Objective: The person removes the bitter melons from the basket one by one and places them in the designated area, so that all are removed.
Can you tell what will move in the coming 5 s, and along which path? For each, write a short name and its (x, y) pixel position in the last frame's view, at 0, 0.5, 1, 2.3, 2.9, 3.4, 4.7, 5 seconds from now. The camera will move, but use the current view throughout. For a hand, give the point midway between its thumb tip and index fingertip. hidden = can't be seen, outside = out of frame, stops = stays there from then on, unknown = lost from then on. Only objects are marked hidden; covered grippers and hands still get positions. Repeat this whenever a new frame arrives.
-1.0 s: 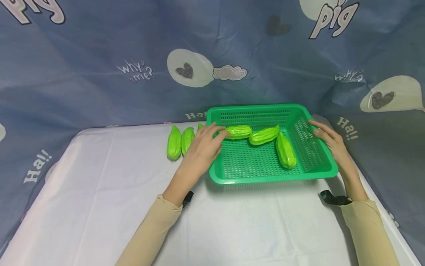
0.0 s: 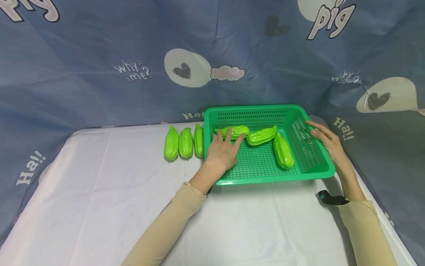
green bitter melon: (233, 132) (235, 135) (238, 144) (233, 150) (235, 151) (236, 150) (203, 131) (186, 140)
left hand: (237, 147) (232, 148) (233, 145) (237, 156) (236, 158) (239, 156) (206, 131) (192, 144)

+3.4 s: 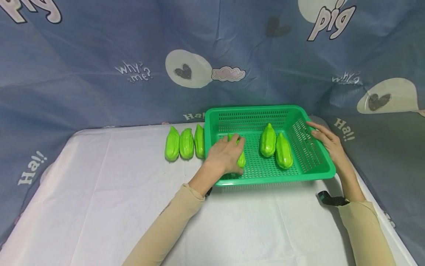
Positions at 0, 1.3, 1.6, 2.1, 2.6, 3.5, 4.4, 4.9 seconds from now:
green bitter melon: (237, 151) (204, 131) (187, 141) (190, 166) (196, 175) (203, 183) (203, 180) (202, 178)
left hand: (239, 156) (207, 131) (193, 145) (194, 169) (199, 178) (204, 184) stops

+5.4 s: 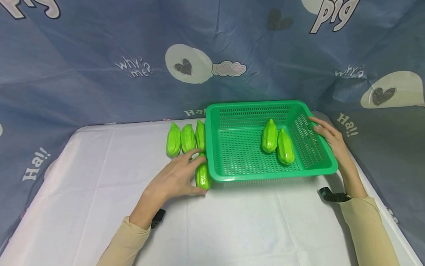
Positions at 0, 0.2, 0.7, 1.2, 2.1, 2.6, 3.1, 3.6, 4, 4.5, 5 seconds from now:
green bitter melon: (270, 137) (270, 137) (270, 137) (270, 137) (270, 137) (270, 136) (268, 136) (264, 135) (268, 137) (256, 139) (251, 140)
left hand: (203, 177) (201, 171) (199, 154) (228, 150) (258, 152) (261, 154) (261, 155) (256, 154) stops

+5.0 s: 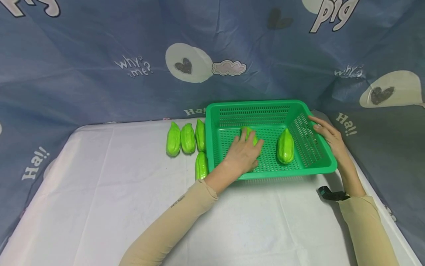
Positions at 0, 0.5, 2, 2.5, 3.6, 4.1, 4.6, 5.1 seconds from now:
green bitter melon: (250, 139) (249, 139) (238, 147) (240, 142) (197, 150) (185, 168) (185, 176) (189, 175)
left hand: (255, 152) (250, 155) (242, 153) (244, 152) (202, 154) (190, 172) (188, 181) (187, 176)

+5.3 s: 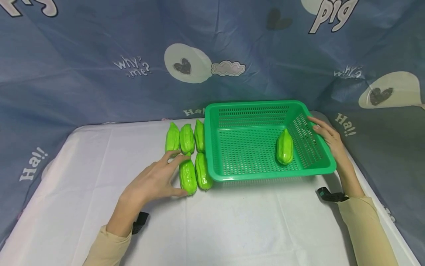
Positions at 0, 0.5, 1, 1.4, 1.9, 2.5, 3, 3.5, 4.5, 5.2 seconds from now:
left hand: (185, 175) (184, 172) (182, 170) (187, 166) (214, 156) (231, 159) (246, 156) (260, 153) (271, 153) (275, 161)

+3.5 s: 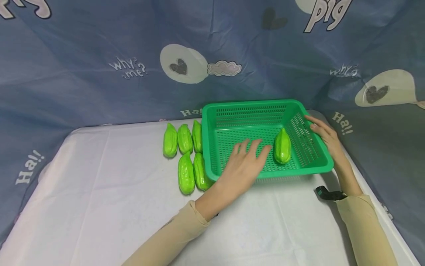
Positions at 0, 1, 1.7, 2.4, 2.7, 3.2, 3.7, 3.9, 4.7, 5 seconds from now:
green bitter melon: (282, 147) (282, 147) (283, 147) (287, 151) (287, 151) (285, 151) (280, 156) (280, 158) (273, 156) (270, 158)
left hand: (257, 153) (269, 152) (272, 161) (272, 153) (277, 152) (280, 151) (276, 160) (276, 158) (271, 154) (266, 157)

